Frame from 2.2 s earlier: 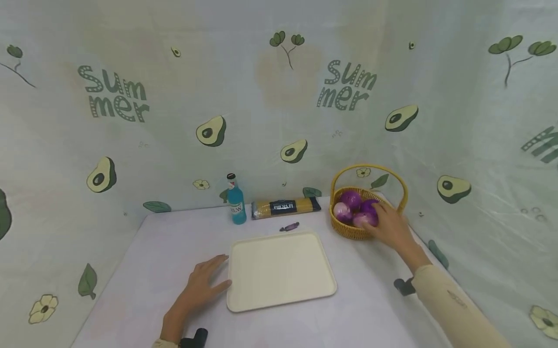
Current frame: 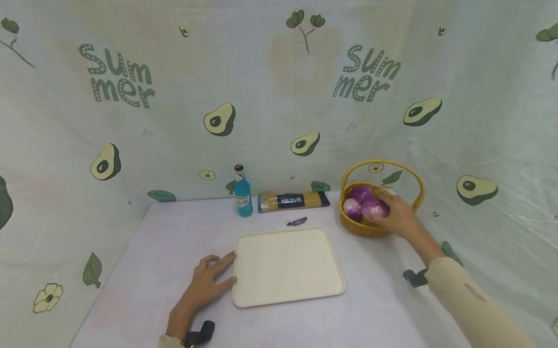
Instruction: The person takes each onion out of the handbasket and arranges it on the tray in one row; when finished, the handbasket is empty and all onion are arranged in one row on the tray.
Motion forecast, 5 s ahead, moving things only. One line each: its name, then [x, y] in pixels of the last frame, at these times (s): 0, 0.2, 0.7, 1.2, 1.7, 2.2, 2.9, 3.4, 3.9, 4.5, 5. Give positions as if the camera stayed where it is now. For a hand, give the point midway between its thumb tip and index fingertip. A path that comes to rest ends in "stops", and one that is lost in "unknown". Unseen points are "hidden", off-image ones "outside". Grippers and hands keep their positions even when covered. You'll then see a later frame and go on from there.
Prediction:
purple onion with pale patch: [374, 210] [372, 211] [356, 213] [340, 216] [324, 221] [317, 223] [303, 226] [295, 230] [288, 231] [278, 232] [269, 233]
right hand: [378, 207] [376, 208] [360, 212] [343, 216] [328, 221] [319, 224] [304, 227] [295, 231] [288, 233] [278, 234] [269, 236]

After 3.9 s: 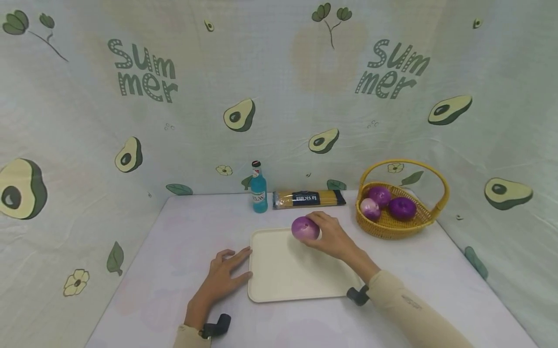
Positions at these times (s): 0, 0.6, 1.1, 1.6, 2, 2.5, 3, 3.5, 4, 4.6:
purple onion with pale patch: [305, 229] [295, 230] [287, 231] [278, 232] [273, 234] [267, 235] [264, 235] [260, 234] [258, 230] [260, 236]
right hand: [306, 231] [295, 231] [286, 233] [278, 234] [272, 236] [266, 237] [263, 236] [259, 235] [257, 231] [273, 228]

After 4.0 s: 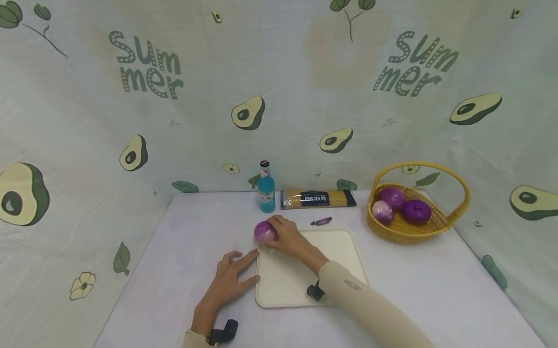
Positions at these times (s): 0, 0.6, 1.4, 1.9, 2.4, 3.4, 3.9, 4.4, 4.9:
right hand: [265, 234] [282, 232] [346, 214] [372, 209] [386, 209] [389, 211] [391, 212] [395, 210] [393, 208]

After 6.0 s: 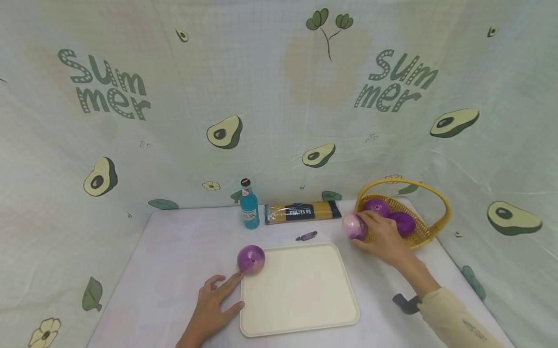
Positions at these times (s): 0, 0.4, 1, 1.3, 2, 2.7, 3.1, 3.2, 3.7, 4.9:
pale white and purple onion: [355, 226] [347, 229] [337, 233] [332, 236] [321, 241] [308, 246] [300, 249] [299, 249] [294, 251] [280, 255]
right hand: [360, 229] [352, 232] [341, 237] [336, 240] [324, 247] [310, 252] [303, 255] [301, 255] [294, 257] [280, 260]

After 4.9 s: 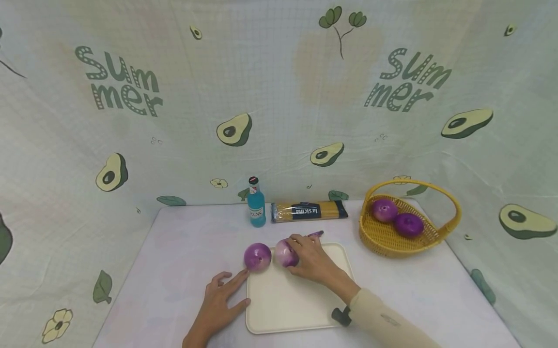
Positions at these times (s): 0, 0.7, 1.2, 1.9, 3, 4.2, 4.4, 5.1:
right hand: [287, 259] [285, 257] [290, 254] [330, 236] [371, 227] [403, 219] [406, 220] [412, 224]

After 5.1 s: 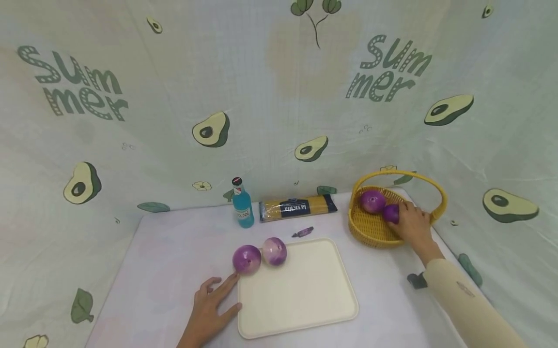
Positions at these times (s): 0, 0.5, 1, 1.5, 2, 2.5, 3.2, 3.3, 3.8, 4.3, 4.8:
dark purple onion: [393, 214] [394, 217] [391, 217] [388, 219] [382, 219] [380, 219] [374, 220] [373, 220] [367, 222] [357, 224] [348, 229]
right hand: [401, 215] [401, 218] [398, 217] [395, 219] [390, 219] [387, 220] [381, 222] [380, 222] [373, 224] [363, 227] [354, 232]

